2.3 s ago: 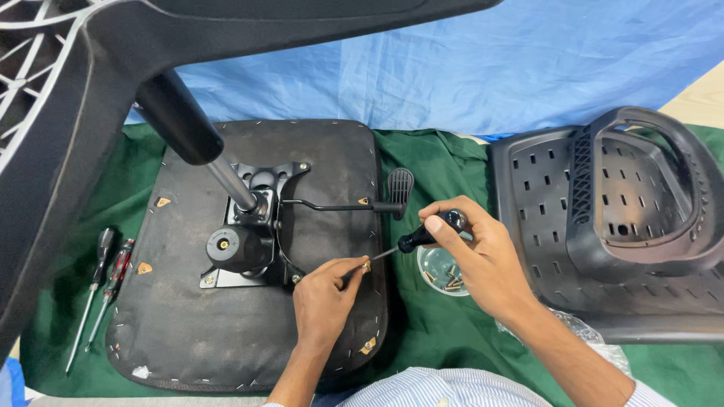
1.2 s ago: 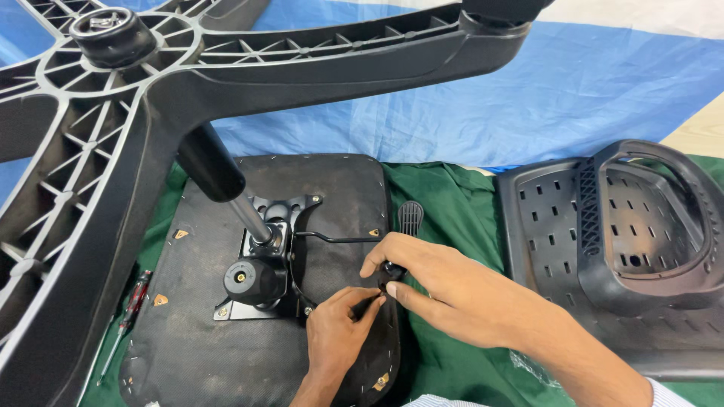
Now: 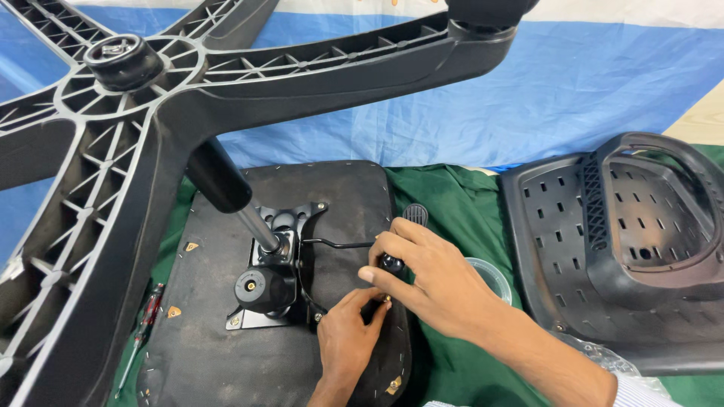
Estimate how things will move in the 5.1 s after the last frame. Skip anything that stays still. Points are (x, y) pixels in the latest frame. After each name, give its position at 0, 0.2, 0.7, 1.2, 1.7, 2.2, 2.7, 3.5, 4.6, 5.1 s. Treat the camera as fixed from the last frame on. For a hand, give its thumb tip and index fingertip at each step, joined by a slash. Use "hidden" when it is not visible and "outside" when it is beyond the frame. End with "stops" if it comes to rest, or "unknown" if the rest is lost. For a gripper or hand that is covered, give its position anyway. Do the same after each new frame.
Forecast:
black-handled screwdriver: (390, 266) (382, 274) (394, 265) (393, 262) (402, 263) (392, 257) (394, 254) stops
left hand: (389, 300)/(382, 288) (386, 303)/(378, 286) (388, 305)/(382, 291) (392, 299)/(386, 291) (387, 305)/(388, 296) (392, 304)/(390, 294) (391, 303)/(387, 294) (396, 227)/(403, 229) (386, 217)/(410, 244) (402, 225)/(407, 237)
right hand: (365, 274)/(381, 263) (378, 271)/(366, 279) (378, 261)/(388, 258) (399, 245)/(381, 255) (391, 246)/(398, 242) (393, 251)/(380, 240) (379, 259)/(382, 248) (386, 297)/(378, 258) (391, 310)/(387, 290) (390, 307)/(389, 296)

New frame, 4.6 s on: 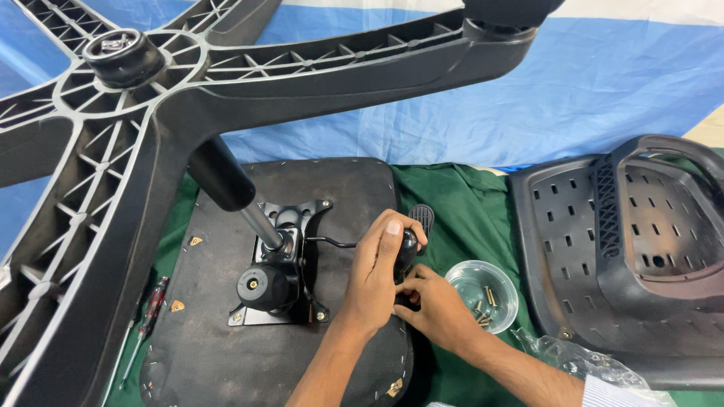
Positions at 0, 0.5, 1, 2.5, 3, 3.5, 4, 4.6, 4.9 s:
left hand: (391, 220)/(415, 247) (408, 229)/(412, 240) (394, 214)/(416, 239) (423, 231)/(429, 239) (429, 253)/(429, 233) (418, 248)/(408, 228) (405, 247)/(397, 229) (413, 260)/(395, 236) (415, 273)/(390, 249)
right hand: (394, 312)/(391, 291) (394, 309)/(393, 297) (392, 309)/(394, 297) (394, 308)/(393, 293) (393, 305)/(402, 289) (412, 272)/(398, 233) (420, 252)/(398, 229) (398, 263)/(397, 235) (405, 266)/(386, 242)

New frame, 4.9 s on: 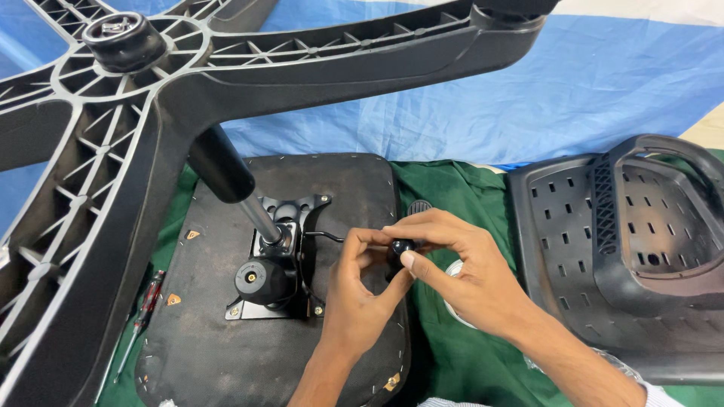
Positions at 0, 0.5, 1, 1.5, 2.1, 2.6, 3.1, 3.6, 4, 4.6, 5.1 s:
black-handled screwdriver: (399, 252) (402, 252) (395, 250) (397, 256) (394, 260) (388, 266) (412, 263) (395, 266) (410, 267) (402, 264) (398, 271)
left hand: (415, 267)/(391, 243) (415, 267)/(390, 244) (411, 267)/(397, 239) (394, 290)/(392, 280) (395, 300)/(386, 288) (394, 298)/(385, 289) (395, 297)/(390, 287) (388, 299)/(390, 291) (397, 295)/(388, 286) stops
right hand: (406, 260)/(388, 235) (391, 262)/(402, 239) (402, 248)/(385, 232) (388, 260)/(406, 245) (376, 251)/(365, 260) (381, 275)/(381, 259) (387, 256)/(396, 257) (394, 262)/(383, 260) (390, 262)/(405, 257) (409, 262)/(389, 269) (388, 282)/(387, 268)

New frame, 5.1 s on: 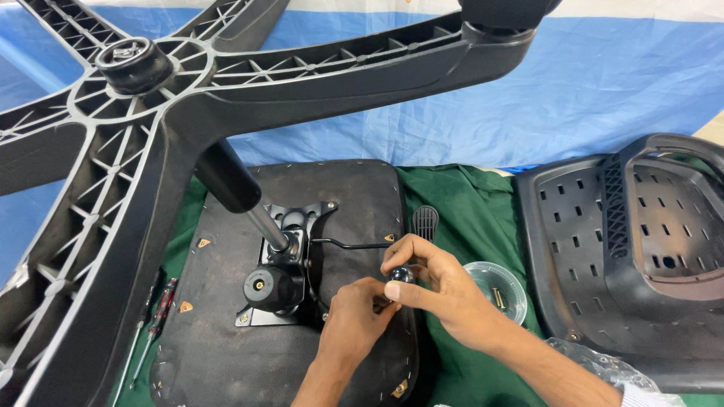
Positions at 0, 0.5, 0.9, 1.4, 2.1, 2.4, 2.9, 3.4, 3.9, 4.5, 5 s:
black-handled screwdriver: (400, 278) (411, 270) (410, 269) (404, 270) (418, 267) (392, 265) (414, 249) (402, 246) (402, 247) (401, 257) (407, 247)
left hand: (398, 301)/(390, 293) (395, 305)/(392, 295) (396, 306)/(394, 294) (397, 306)/(391, 297) (384, 256)/(391, 242) (420, 243)/(414, 234) (433, 247)/(417, 224) (411, 239)/(418, 232) (421, 232)/(416, 236) (399, 220)/(413, 232) (397, 214)/(424, 232)
right hand: (391, 290)/(390, 276) (396, 272)/(400, 267) (417, 255)/(399, 270) (401, 262)/(385, 269) (401, 268)/(403, 266) (407, 274)/(391, 246) (402, 310)/(395, 283) (398, 308)/(396, 294) (399, 307)/(397, 288) (391, 309)/(400, 300) (395, 310)/(398, 298)

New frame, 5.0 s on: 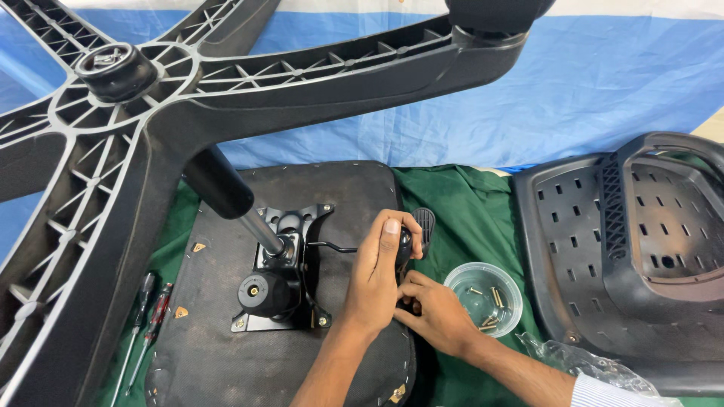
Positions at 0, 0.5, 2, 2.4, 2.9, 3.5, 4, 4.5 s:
black-handled screwdriver: (403, 252) hidden (411, 261) (400, 260) (397, 268) (400, 275) (408, 272) (401, 253)
left hand: (392, 219)/(419, 236) (413, 232)/(426, 246) (400, 231)/(431, 247) (379, 225)/(415, 260) (375, 227)/(411, 267) (420, 290)/(395, 257) (431, 271)/(404, 250) (406, 256)/(396, 235)
right hand: (392, 314)/(396, 302) (395, 312)/(391, 299) (401, 301)/(404, 287) (423, 278)/(401, 225) (400, 276)/(385, 252) (392, 274)/(417, 259) (396, 270)/(411, 250) (416, 256)/(387, 239)

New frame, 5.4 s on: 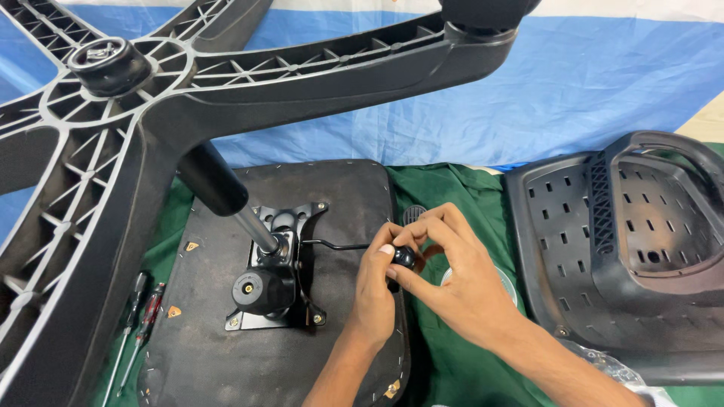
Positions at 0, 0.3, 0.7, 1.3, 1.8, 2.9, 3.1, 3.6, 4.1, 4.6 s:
black-handled screwdriver: (402, 261) (392, 264) (393, 267) (393, 259) (400, 259) (391, 279) (392, 280) (380, 281) stops
left hand: (385, 247)/(412, 255) (377, 234)/(400, 261) (369, 218)/(407, 267) (369, 228)/(401, 272) (373, 230)/(397, 268) (371, 254)/(400, 279) (384, 261)/(407, 250) (379, 262)/(393, 277) (371, 280)/(388, 275) (385, 314)/(383, 292)
right hand: (394, 272)/(401, 243) (394, 275)/(385, 244) (401, 272)/(385, 251) (393, 269)/(393, 249) (389, 268)/(407, 252) (389, 264)/(381, 260) (384, 271)/(387, 269) (381, 268)/(367, 289) (369, 279)/(378, 273) (370, 261)/(352, 265)

